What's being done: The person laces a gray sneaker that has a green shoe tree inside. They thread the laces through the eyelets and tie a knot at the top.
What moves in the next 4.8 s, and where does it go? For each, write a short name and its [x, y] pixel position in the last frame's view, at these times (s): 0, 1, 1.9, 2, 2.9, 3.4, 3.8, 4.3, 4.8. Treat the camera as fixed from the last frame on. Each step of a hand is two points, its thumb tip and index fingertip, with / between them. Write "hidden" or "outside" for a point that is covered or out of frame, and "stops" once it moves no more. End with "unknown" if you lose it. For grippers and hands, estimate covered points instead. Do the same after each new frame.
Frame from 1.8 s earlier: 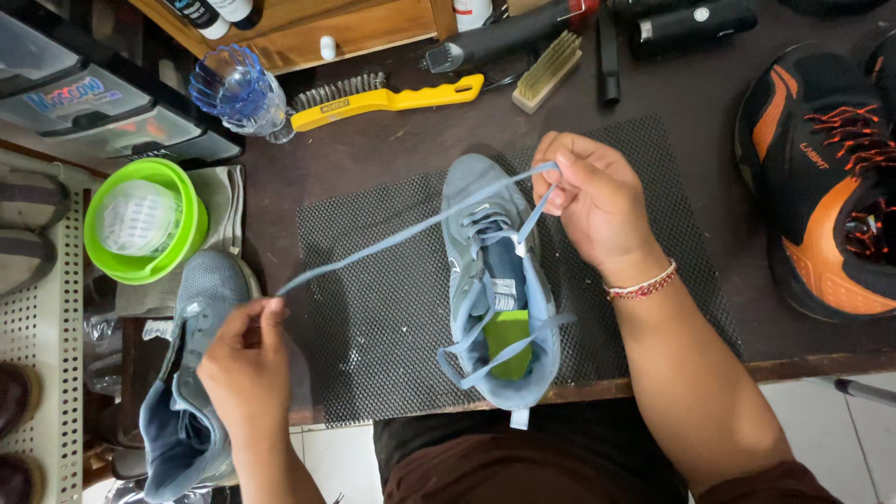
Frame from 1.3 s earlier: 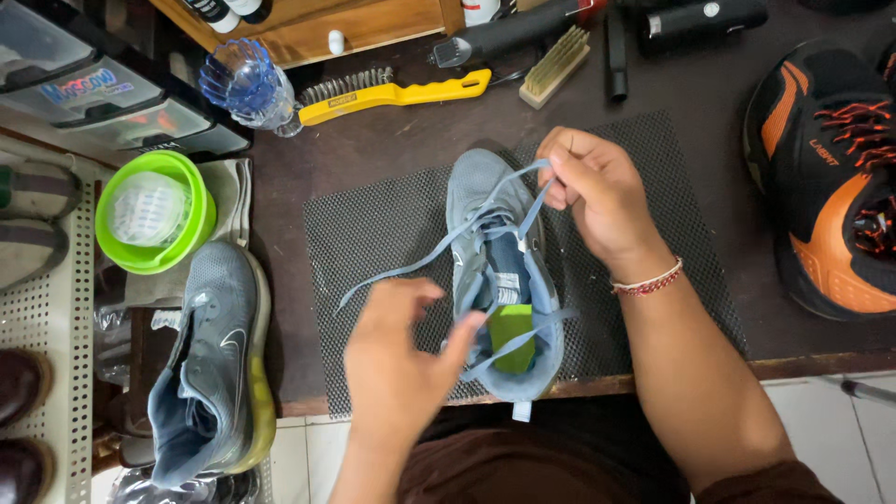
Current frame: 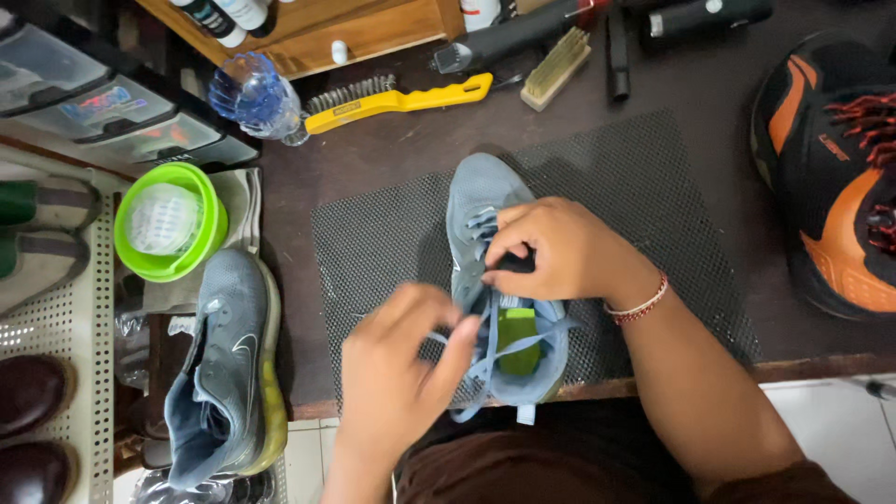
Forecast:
gray-blue shoelace: [487, 311] [490, 283] [566, 235] [548, 224] [452, 223] [508, 183] [461, 161] [473, 214] [466, 214]
left hand: [471, 318]/[458, 330] [445, 305]/[437, 275] [474, 247]/[476, 247] [453, 233]/[459, 227] [435, 157]/[447, 127] [462, 163]/[465, 146] [358, 160]/[344, 101] [481, 287]/[472, 275] [388, 237]/[402, 219]
right hand: [488, 282]/[499, 276] [496, 251]/[505, 273] [699, 281]/[671, 268] [665, 268]/[630, 267] [520, 260]/[512, 243] [546, 198]/[530, 206] [580, 162]/[576, 207] [533, 184]/[528, 165] [499, 205]/[506, 208]

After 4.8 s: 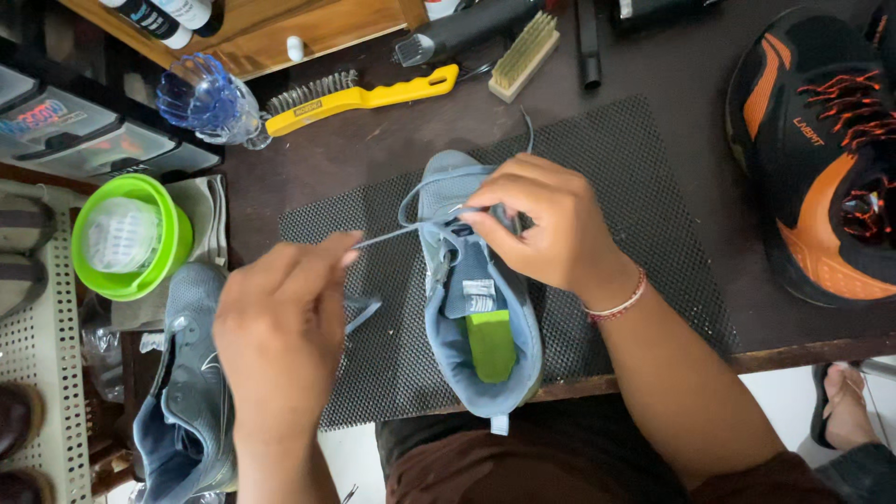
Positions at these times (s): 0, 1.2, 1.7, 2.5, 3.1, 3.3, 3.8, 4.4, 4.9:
gray-blue shoelace: [427, 224] [419, 240] [420, 225] [429, 230] [431, 230] [436, 233] [490, 241] [464, 247] [476, 307]
left hand: [344, 253]/[357, 233] [355, 304]/[356, 287] [423, 265]/[418, 252] [442, 265]/[436, 270] [434, 272]/[427, 267] [468, 287]/[437, 264] [430, 286]/[426, 265] [427, 295]/[400, 250] [439, 281]/[439, 252]
right hand: [462, 213]/[470, 215] [464, 240]/[456, 201] [441, 289]/[453, 284] [453, 280]/[494, 282] [454, 280]/[476, 287] [453, 276]/[466, 276] [704, 72]/[696, 85] [533, 199]/[538, 199] [632, 321]/[591, 342]

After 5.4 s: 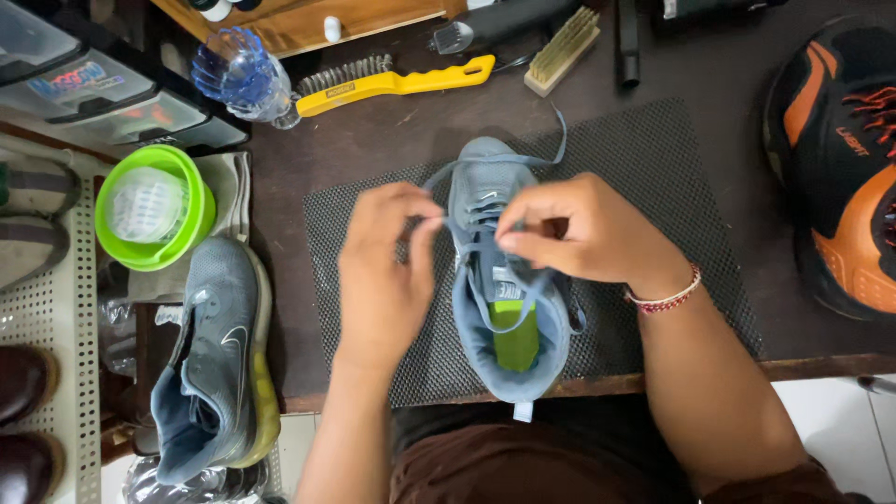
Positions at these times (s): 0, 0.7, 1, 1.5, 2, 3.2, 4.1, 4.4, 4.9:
gray-blue shoelace: [483, 245] [532, 205] [530, 186] [531, 214] [511, 213] [524, 193] [529, 203] [525, 208] [520, 215]
left hand: [433, 212]/[438, 215] [474, 240]/[475, 233] [507, 221]/[505, 216] [504, 248]/[501, 237] [461, 225]/[459, 225] [525, 261]/[505, 269] [518, 265]/[506, 250] [514, 264]/[505, 250] [504, 267]/[504, 251]
right hand: [508, 247]/[499, 240] [699, 89]/[671, 118] [634, 116]/[638, 159] [551, 200]/[535, 185] [563, 169]/[565, 169] [563, 167]/[570, 198] [547, 218]/[552, 208] [538, 225]/[547, 213] [526, 238]/[529, 227]

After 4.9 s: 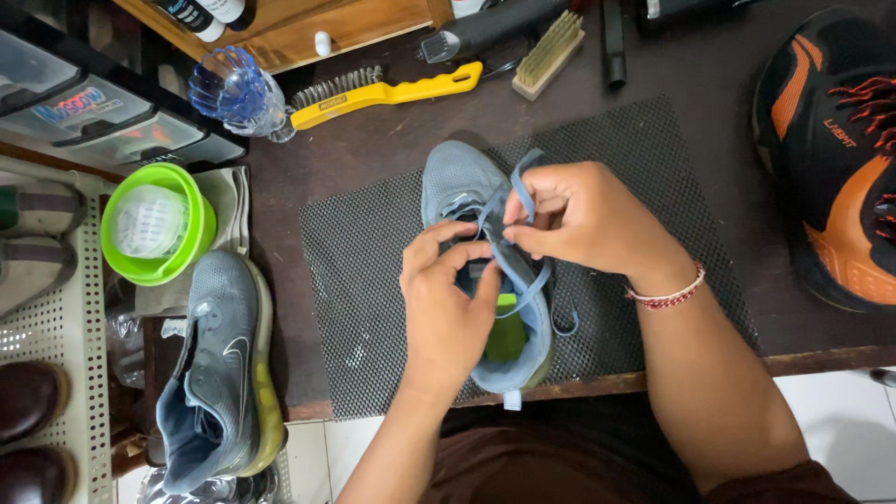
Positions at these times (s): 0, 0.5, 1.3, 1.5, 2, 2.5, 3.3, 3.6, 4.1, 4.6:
gray-blue shoelace: [504, 217] [500, 217] [488, 242] [478, 268] [468, 215] [502, 248] [455, 255] [513, 246] [512, 207] [552, 322]
left hand: [492, 269]/[491, 253] [455, 252]/[468, 249] [488, 285]/[482, 251] [478, 288]/[482, 281] [461, 258]/[476, 147] [492, 337]/[494, 316] [406, 235]/[433, 155] [498, 245]/[526, 159] [428, 319]/[414, 216] [510, 333]/[500, 310]
right hand: [512, 240]/[514, 228] [503, 293]/[533, 260] [513, 291]/[540, 269] [513, 289]/[541, 274] [497, 226]/[488, 244] [497, 258]/[515, 259] [521, 365]/[535, 335] [506, 306]/[515, 259] [540, 166]/[527, 169] [681, 275]/[644, 302]

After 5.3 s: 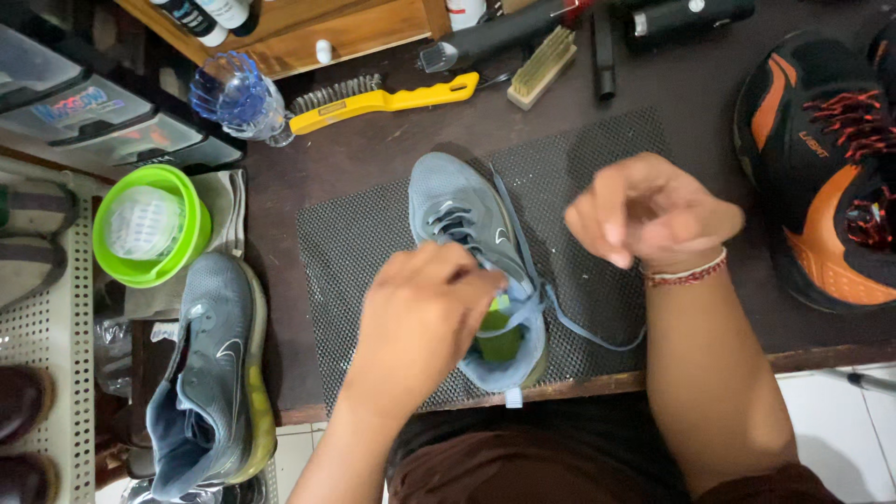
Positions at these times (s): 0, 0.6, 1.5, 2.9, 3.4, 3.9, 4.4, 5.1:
gray-blue shoelace: [525, 294] [429, 231] [467, 226] [428, 252] [429, 254] [428, 255] [430, 262] [424, 269]
left hand: [496, 286]/[499, 284] [415, 271]/[422, 235] [432, 241]/[434, 229] [417, 267]/[416, 268] [431, 273]/[427, 269] [426, 282]/[431, 280] [420, 295]/[433, 302] [425, 304]/[427, 311]
right hand: [657, 243]/[623, 244] [463, 276]/[450, 255] [503, 200]/[493, 208] [455, 277]/[454, 284] [456, 273]/[458, 273] [449, 290]/[453, 288] [446, 288]/[453, 284] [438, 286]/[435, 284]

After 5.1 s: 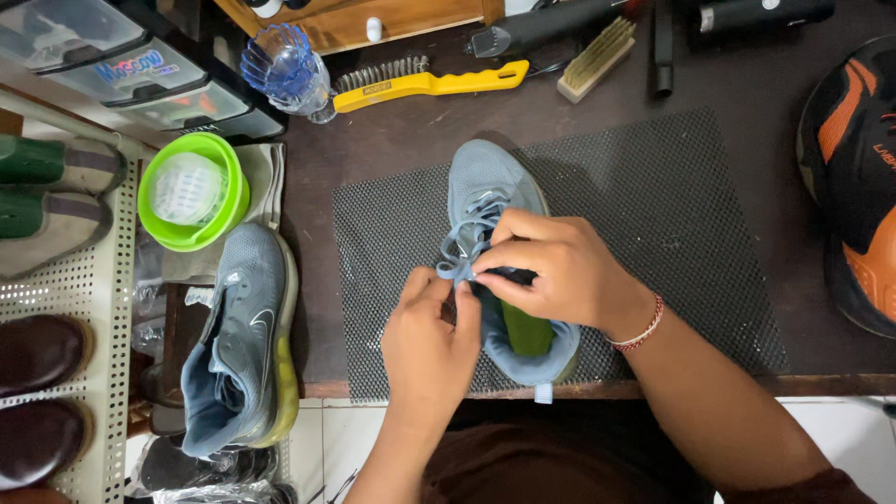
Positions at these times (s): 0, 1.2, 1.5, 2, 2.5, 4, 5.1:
gray-blue shoelace: [465, 255] [510, 255] [507, 268] [502, 271] [492, 272] [514, 224] [538, 172]
left hand: [463, 290]/[462, 298] [475, 280]/[475, 254] [473, 282]/[473, 254] [472, 284]/[481, 265] [468, 288]/[475, 266] [487, 273]/[451, 213] [445, 154]/[425, 136]
right hand: [479, 273]/[476, 271] [525, 261]/[518, 234] [537, 280]/[569, 283] [498, 255]/[533, 263] [483, 270]/[517, 277] [530, 77]/[560, 133] [565, 226]/[562, 227]

